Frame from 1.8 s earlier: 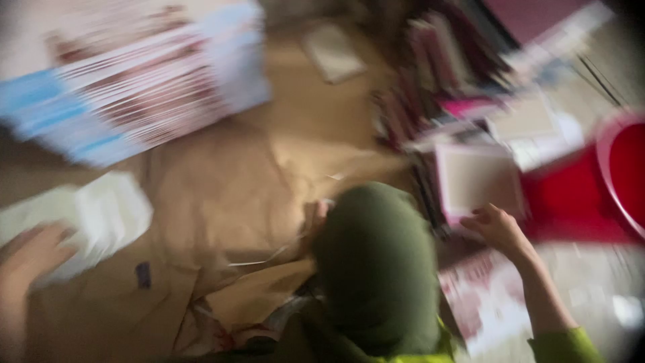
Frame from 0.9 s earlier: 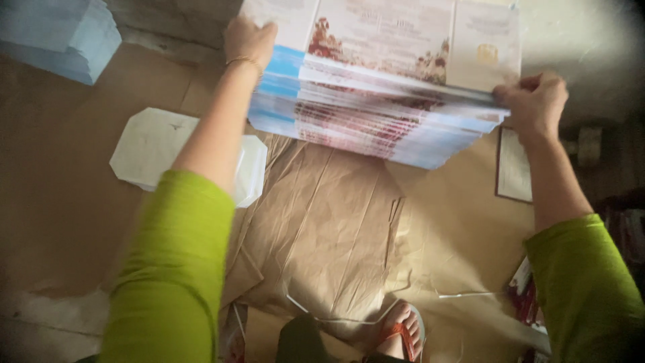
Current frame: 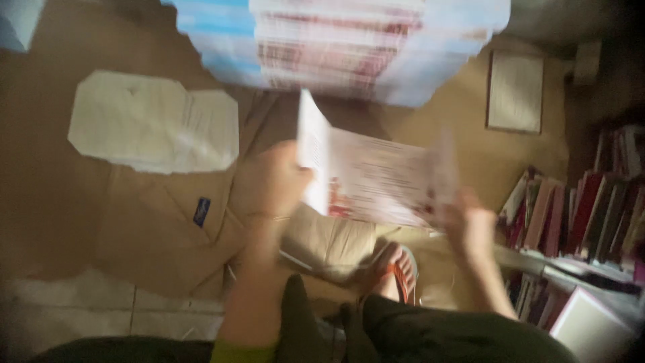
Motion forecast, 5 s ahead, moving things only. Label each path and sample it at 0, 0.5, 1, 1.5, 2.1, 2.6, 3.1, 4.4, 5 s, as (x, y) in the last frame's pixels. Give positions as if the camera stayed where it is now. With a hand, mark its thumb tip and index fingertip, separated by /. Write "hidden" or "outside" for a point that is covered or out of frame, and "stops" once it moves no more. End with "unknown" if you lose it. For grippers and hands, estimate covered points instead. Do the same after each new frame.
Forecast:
gatefold wedding invitation card: (378, 179) (342, 198) (344, 202) (356, 201) (388, 187) stops
gatefold wedding invitation card: hidden hidden hidden outside outside hidden hidden (325, 190) (333, 191)
left hand: (305, 169)/(304, 162) (349, 204)/(342, 170) (344, 202)/(347, 176) (351, 144)/(359, 129) outside unknown
right hand: (447, 215)/(452, 197) (361, 234)/(363, 206) (357, 227)/(355, 206) (357, 231)/(347, 207) (361, 229)/(352, 204) (362, 228)/(353, 201) (362, 227)/(351, 203) (350, 234)/(343, 208) (354, 234)/(344, 210)

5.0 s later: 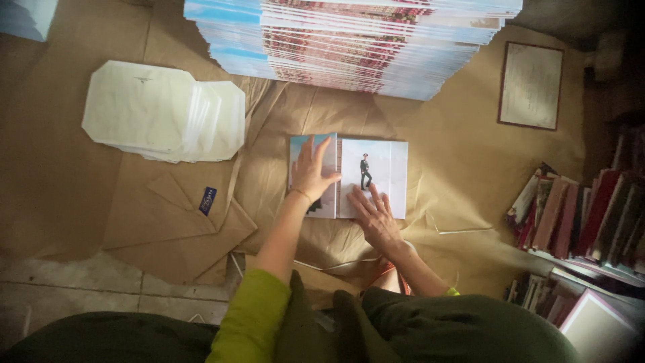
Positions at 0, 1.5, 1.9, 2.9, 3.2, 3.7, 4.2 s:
gatefold wedding invitation card: hidden hidden (349, 130) (331, 174) (326, 174) (332, 174) (336, 174)
right hand: (359, 221)/(350, 196) (350, 213)/(342, 191) (343, 219)/(342, 198) (352, 214)/(349, 185) (347, 215)/(342, 189) (348, 221)/(341, 190) (347, 223)/(335, 191)

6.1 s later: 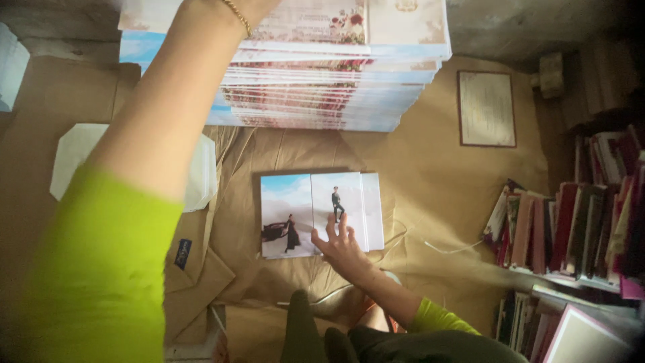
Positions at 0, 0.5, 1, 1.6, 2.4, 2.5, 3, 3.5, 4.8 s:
gatefold wedding invitation card: hidden (294, 209) (291, 219) (285, 215) (314, 220) (315, 219) (316, 222) stops
right hand: (324, 258)/(313, 228) (346, 255)/(340, 245) (331, 274)/(331, 237) (323, 254)/(314, 230) (337, 258)/(329, 238) (337, 257)/(329, 236) (337, 267)/(331, 235) (338, 267)/(331, 236) (330, 265)/(316, 248)

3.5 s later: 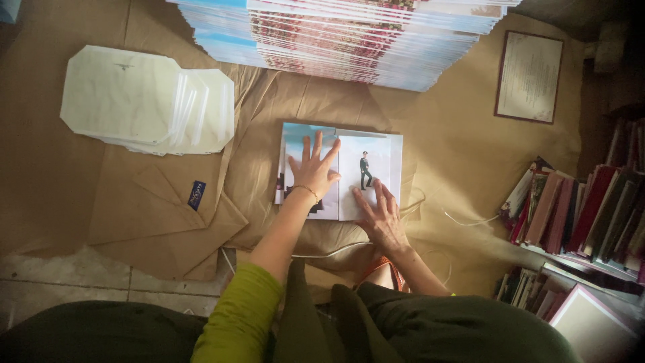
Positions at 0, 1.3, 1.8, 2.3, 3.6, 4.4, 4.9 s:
gatefold wedding invitation card: outside outside outside hidden (327, 175) (332, 176) (333, 175)
left hand: (339, 180)/(339, 141) (349, 90)/(355, 74) outside outside (331, 208)/(338, 195) (329, 184)/(323, 152) (329, 186)/(335, 150)
right hand: (356, 223)/(355, 191) (347, 221)/(336, 202) (348, 214)/(342, 195) (352, 217)/(339, 199) (350, 217)/(347, 193) (347, 223)/(342, 196) (345, 225)/(340, 190)

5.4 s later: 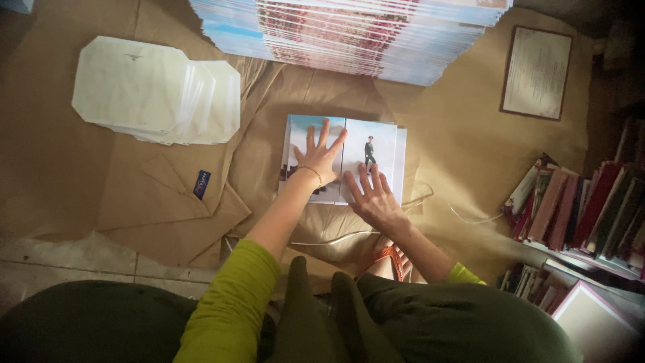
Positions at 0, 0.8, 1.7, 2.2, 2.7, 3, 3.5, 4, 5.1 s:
gatefold wedding invitation card: (343, 161) (349, 150) (353, 147) (353, 147) (353, 147) hidden hidden hidden hidden
gatefold wedding invitation card: outside outside outside outside (392, 6) (337, 138) (330, 156) stops
left hand: (340, 180)/(347, 132) (344, 127)/(350, 113) outside unknown
right hand: (351, 205)/(347, 173) (350, 193)/(346, 178) (354, 190)/(352, 175) (358, 192)/(353, 176) (358, 189)/(348, 176) (359, 200)/(347, 185) (408, 213)/(419, 189) (352, 194)/(358, 164) (348, 195)/(354, 166)

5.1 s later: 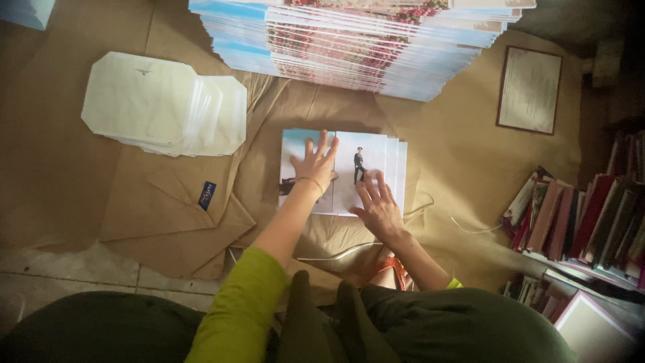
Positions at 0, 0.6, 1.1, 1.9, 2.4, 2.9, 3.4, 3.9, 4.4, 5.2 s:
gatefold wedding invitation card: (334, 172) (354, 165) (363, 204) (363, 204) (363, 204) (363, 204) hidden hidden hidden hidden
gatefold wedding invitation card: outside outside outside (358, 151) (350, 160) (347, 162) (349, 162) stops
left hand: (337, 179)/(338, 141) (351, 164)/(356, 135) outside (337, 192)/(353, 168) (337, 205)/(350, 181) (258, 160)/(244, 150) (355, 177)/(346, 139) (340, 178)/(352, 146) outside outside
right hand: (352, 210)/(358, 182) (351, 206)/(338, 182) (344, 205)/(345, 179) (358, 217)/(360, 199) (402, 220)/(409, 183) (362, 203)/(356, 186) (359, 210)/(357, 185) (351, 208)/(348, 181) (353, 205)/(355, 181) (359, 201)/(355, 178)

